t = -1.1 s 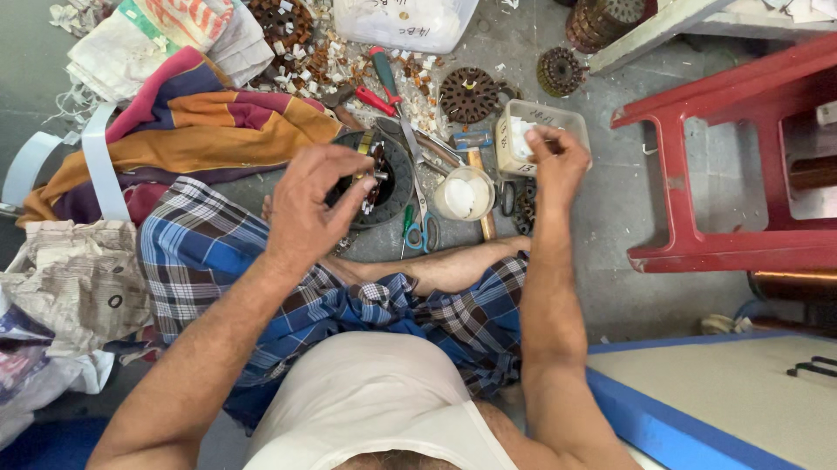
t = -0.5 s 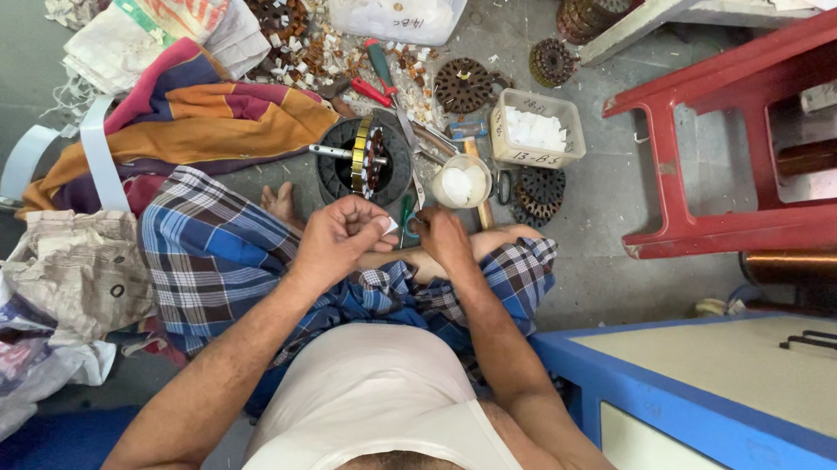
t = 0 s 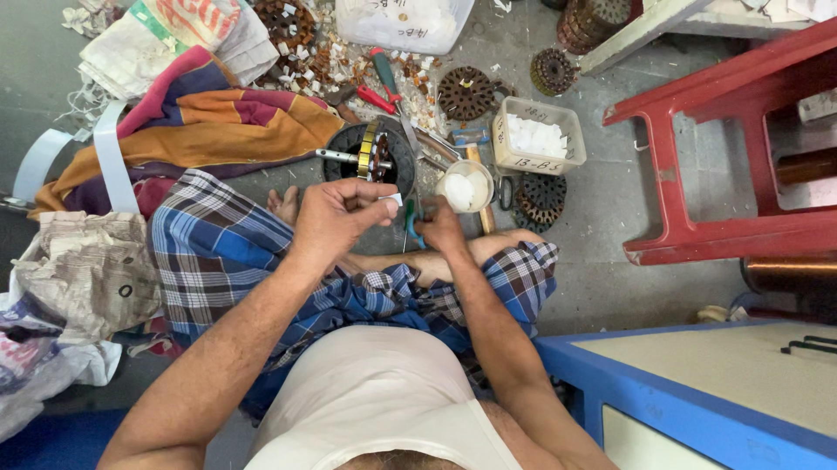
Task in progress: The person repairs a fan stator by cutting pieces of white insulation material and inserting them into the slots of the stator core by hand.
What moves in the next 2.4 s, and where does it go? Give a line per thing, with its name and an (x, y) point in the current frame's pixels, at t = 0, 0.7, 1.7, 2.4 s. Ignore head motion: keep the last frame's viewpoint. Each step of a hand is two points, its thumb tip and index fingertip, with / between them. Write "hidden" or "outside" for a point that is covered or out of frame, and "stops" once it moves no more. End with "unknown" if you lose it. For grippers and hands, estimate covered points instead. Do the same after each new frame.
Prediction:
small white insulation piece: (394, 200) (409, 172) (402, 171) (374, 188)
left hand: (391, 207)/(391, 191) (405, 175)/(404, 165) (398, 174)/(399, 163) (364, 192)/(361, 183)
right hand: (417, 223)/(426, 199) (403, 271)/(416, 211) (406, 252)/(425, 200) (415, 206)/(417, 194)

